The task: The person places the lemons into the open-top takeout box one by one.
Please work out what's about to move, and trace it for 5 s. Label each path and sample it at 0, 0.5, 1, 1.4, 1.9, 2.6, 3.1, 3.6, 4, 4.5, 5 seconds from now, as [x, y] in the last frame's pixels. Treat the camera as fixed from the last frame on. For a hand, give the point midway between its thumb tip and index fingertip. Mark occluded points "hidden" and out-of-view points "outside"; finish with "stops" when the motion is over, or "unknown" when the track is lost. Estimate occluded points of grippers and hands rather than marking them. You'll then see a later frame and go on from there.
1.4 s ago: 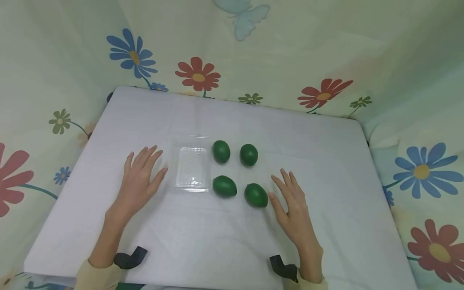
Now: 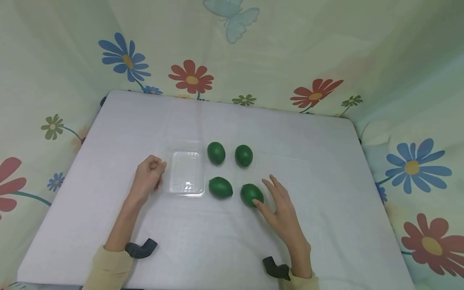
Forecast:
green lemon: [252, 195] [250, 196] [251, 196] [253, 196] [254, 193] [236, 186] [206, 180] [183, 178] [177, 184] [179, 185] [181, 184]
right hand: [269, 192] [256, 194] [256, 195] [259, 196] [260, 194] [241, 187] [212, 180] [187, 178] [180, 182] [183, 184] [220, 186]

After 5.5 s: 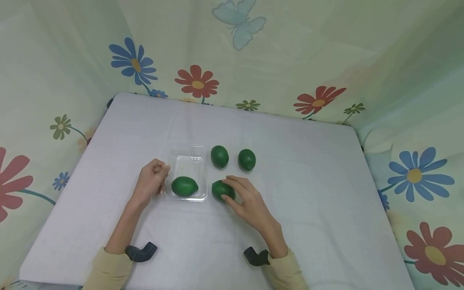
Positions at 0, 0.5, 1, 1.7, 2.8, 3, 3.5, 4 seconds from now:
green lemon: [223, 190] [223, 191] [223, 191] [221, 181] [184, 165] stops
right hand: [234, 190] [230, 191] [230, 191] [228, 183] [190, 165] [189, 166] [198, 163] [250, 148]

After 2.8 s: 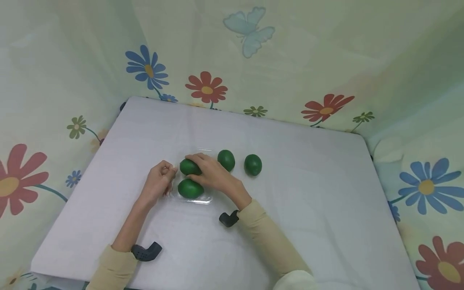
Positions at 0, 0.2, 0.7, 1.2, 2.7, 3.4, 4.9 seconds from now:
green lemon: [253, 165] [253, 165] [253, 165] [253, 165] [238, 158] [206, 171] [202, 174]
right hand: [197, 167] [195, 168] [205, 165] [256, 152] [243, 156] [209, 171] [231, 157]

